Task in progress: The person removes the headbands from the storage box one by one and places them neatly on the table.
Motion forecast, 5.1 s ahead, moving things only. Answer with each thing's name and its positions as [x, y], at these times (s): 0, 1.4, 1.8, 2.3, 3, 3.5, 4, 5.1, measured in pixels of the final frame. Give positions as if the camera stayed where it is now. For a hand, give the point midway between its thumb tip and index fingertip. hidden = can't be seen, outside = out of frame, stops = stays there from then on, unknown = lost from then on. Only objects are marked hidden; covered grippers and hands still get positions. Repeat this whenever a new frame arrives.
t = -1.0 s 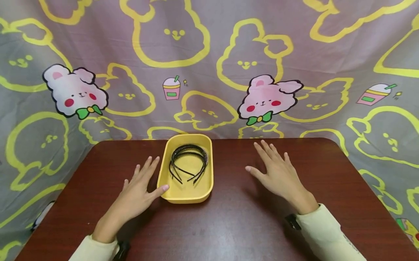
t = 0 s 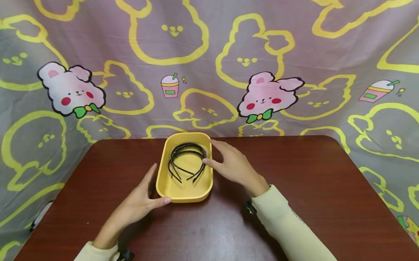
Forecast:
right hand: [206, 149] [190, 144] [189, 144] [186, 145] [185, 145] [185, 145] [187, 145] [189, 146]

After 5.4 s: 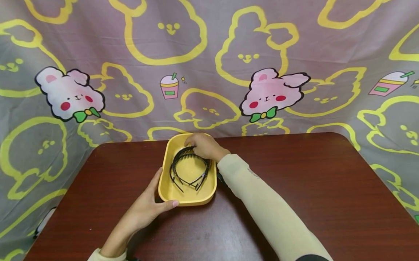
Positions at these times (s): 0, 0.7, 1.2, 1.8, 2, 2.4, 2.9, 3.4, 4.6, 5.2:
small black toothed headband: [191, 162] [191, 161] [191, 159] [190, 155] [190, 154] [192, 152] [203, 150] [218, 147] [247, 148] [251, 150]
right hand: [190, 147] [190, 145] [190, 143] [191, 138] [191, 136] [194, 133] [205, 131] [220, 129] [252, 132] [256, 135]

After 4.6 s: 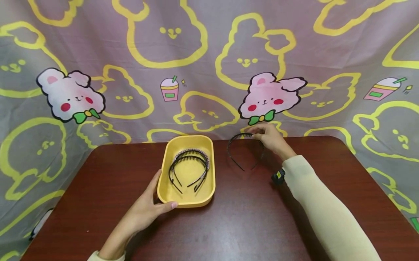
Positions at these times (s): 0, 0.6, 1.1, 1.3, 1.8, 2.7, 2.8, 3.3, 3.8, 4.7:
right hand: [250, 134] [254, 138] [253, 140] [252, 141] [253, 142] [252, 142] [252, 142] [252, 142] [253, 142] [256, 141]

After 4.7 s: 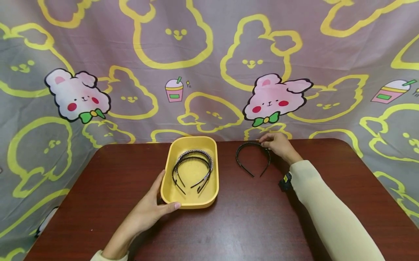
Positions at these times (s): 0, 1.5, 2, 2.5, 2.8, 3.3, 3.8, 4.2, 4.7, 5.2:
right hand: [260, 143] [242, 138] [230, 140] [214, 145] [207, 147] [198, 150] [193, 151] [190, 151] [188, 153] [189, 155]

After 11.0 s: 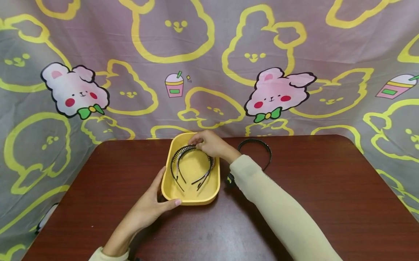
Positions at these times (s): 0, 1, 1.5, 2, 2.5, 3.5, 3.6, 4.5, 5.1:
large black toothed headband: [191, 165] [203, 155] [219, 151] [246, 149] [262, 147] [286, 150] [288, 150] [295, 154] [298, 155]
right hand: [192, 145] [205, 133] [221, 129] [246, 128] [264, 126] [287, 132] [288, 132] [295, 137] [301, 138]

